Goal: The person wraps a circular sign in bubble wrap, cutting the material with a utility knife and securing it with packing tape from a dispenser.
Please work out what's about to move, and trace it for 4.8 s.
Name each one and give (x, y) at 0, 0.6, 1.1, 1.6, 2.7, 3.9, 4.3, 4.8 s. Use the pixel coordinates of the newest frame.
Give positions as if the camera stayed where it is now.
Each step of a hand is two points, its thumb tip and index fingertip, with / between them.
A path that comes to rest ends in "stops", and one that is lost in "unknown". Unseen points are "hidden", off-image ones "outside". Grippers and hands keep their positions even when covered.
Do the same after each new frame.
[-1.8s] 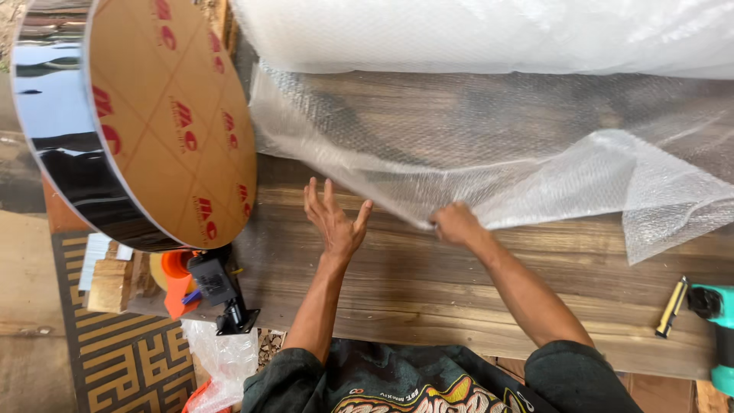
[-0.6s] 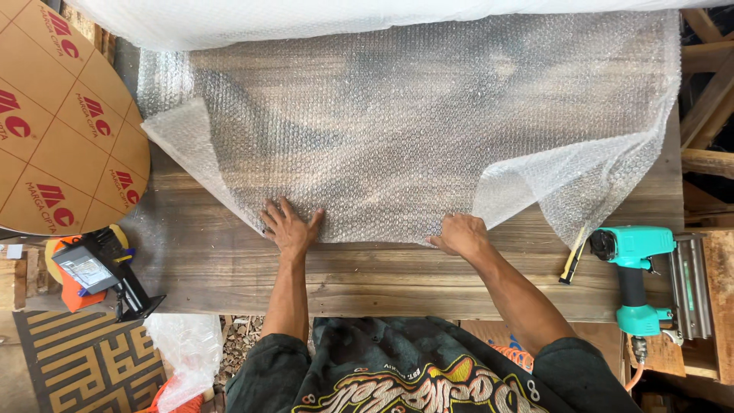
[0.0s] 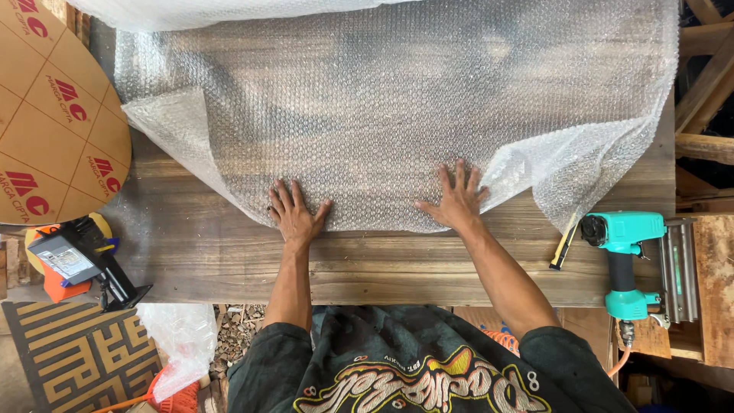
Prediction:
clear bubble wrap sheet: (396, 117) (395, 115) (390, 114) (396, 119) (403, 134) (399, 158) stops
large bubble wrap roll: (218, 10) (218, 10) (218, 10) (218, 10) (218, 10) (218, 10) outside outside
right hand: (415, 203)/(441, 166) (456, 203)/(476, 181) (482, 207)/(494, 197) (486, 224)/(525, 209) (402, 225)/(427, 183) (397, 156)/(425, 115) (358, 64)/outside outside

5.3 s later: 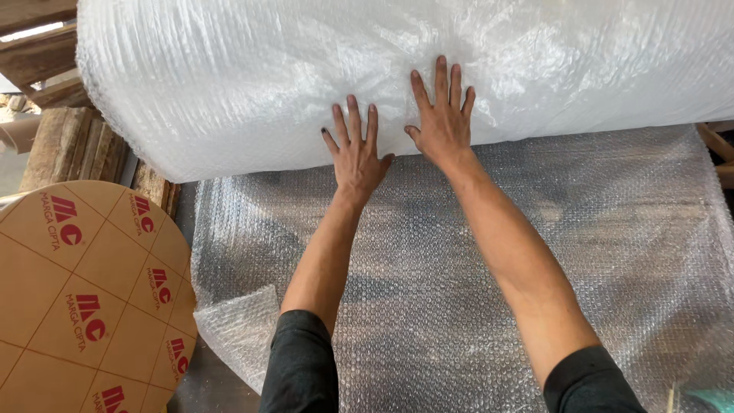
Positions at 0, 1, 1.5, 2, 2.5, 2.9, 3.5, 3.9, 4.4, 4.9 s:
clear bubble wrap sheet: (447, 287) (447, 287) (447, 287) (458, 278) (424, 293) (399, 333) stops
large bubble wrap roll: (401, 78) (428, 79) (410, 103) (401, 184) stops
round sign with black mounting bracket: (80, 304) (80, 304) (80, 304) (80, 304) (80, 304) (80, 304) (114, 303) (78, 344) (122, 324) (405, 234)
left hand: (395, 156)/(370, 103) (314, 124)/(344, 73) (327, 182)/(329, 140) (307, 324)/(280, 306) (272, 382)/(234, 388) (247, 411)/(219, 405) (135, 402)/outside outside outside (349, 330)/(327, 318)
right hand: (404, 133)/(416, 71) (448, 156)/(444, 110) (444, 177)/(450, 128) (372, 316)/(377, 276) (320, 383)/(321, 338) (299, 383)/(299, 340) outside/(210, 369) (244, 399)/(255, 342) (295, 371)/(309, 316) (476, 335)/(470, 318)

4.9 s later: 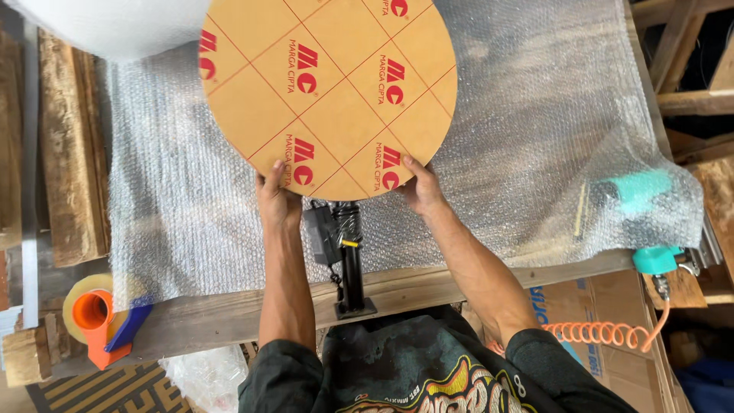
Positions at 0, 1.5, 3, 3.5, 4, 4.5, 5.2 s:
clear bubble wrap sheet: (390, 149) (390, 149) (382, 144) (379, 151) (388, 180) (386, 197) (380, 199)
round sign with black mounting bracket: (329, 78) (364, 69) (362, 160) stops
left hand: (281, 158)/(262, 158) (335, 140)/(316, 153) (339, 209)/(312, 191) (342, 227)/(314, 209) (361, 253)/(320, 226) (374, 275)/(370, 262) (374, 284)/(369, 279)
right hand: (403, 149)/(400, 144) (419, 117)/(434, 115) (392, 212)/(410, 176) (407, 236)/(418, 207) (418, 264)/(430, 224) (403, 279)/(402, 247) (398, 264)/(408, 261)

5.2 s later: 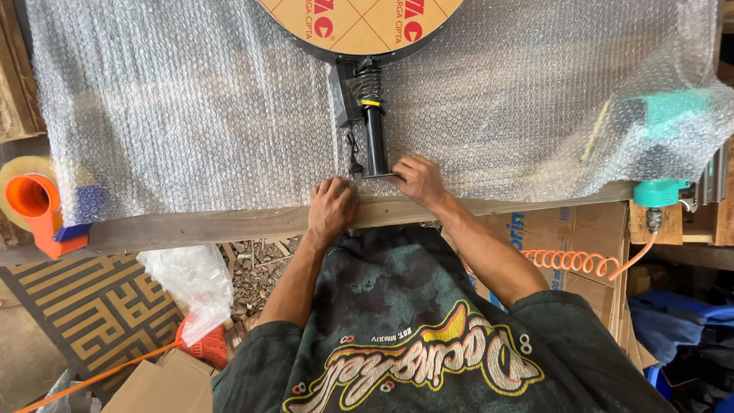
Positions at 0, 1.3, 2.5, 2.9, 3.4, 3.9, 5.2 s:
clear bubble wrap sheet: (373, 92) (373, 108) (376, 97) (377, 95) (375, 90) (378, 88) (384, 84)
left hand: (357, 197)/(353, 191) (357, 182)/(351, 187) (360, 185)/(353, 187) (361, 188)/(351, 185) (357, 186)/(349, 185) (359, 193)/(352, 189) (353, 176)/(347, 176)

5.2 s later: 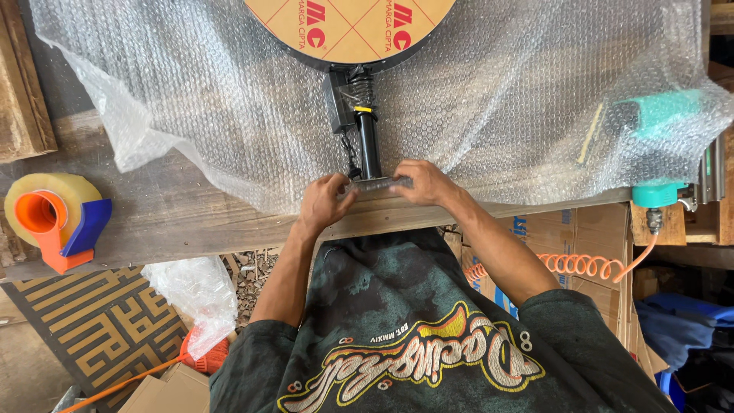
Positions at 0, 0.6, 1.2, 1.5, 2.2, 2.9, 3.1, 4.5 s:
clear bubble wrap sheet: (378, 98) (375, 86) (377, 94) (378, 102) (377, 124) (375, 125) (372, 132) (374, 107)
left hand: (351, 186)/(346, 186) (346, 165)/(322, 140) (338, 147)/(310, 123) (338, 159)/(311, 135) (328, 161)/(306, 137) (318, 151)/(291, 125) (319, 157)/(291, 131) outside
right hand: (394, 185)/(400, 184) (385, 192)/(390, 138) (378, 197)/(380, 131) (380, 210)/(382, 145) (385, 212)/(385, 153) (376, 166)/(401, 114) (379, 176)/(402, 119) outside

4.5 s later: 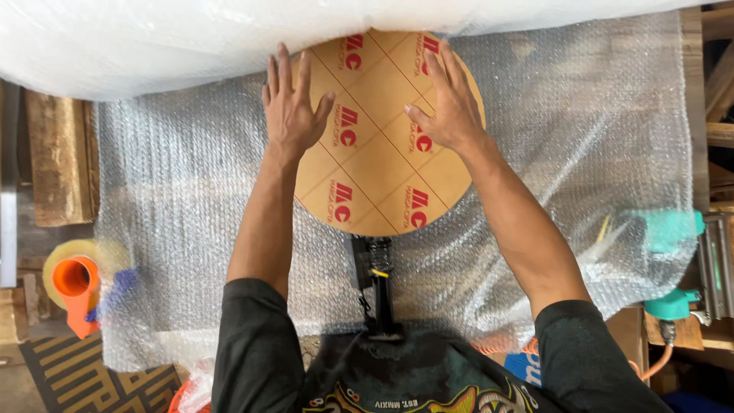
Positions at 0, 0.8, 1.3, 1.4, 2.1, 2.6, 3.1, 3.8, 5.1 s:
large bubble wrap roll: (298, 23) outside outside outside outside outside outside outside outside
left hand: (334, 91)/(302, 51) outside outside outside outside outside outside (310, 8)/outside (198, 262)/(157, 262)
right hand: (406, 108)/(429, 51) (352, 1)/outside outside outside outside outside (344, 4)/outside (357, 19)/outside (255, 188)/(257, 178)

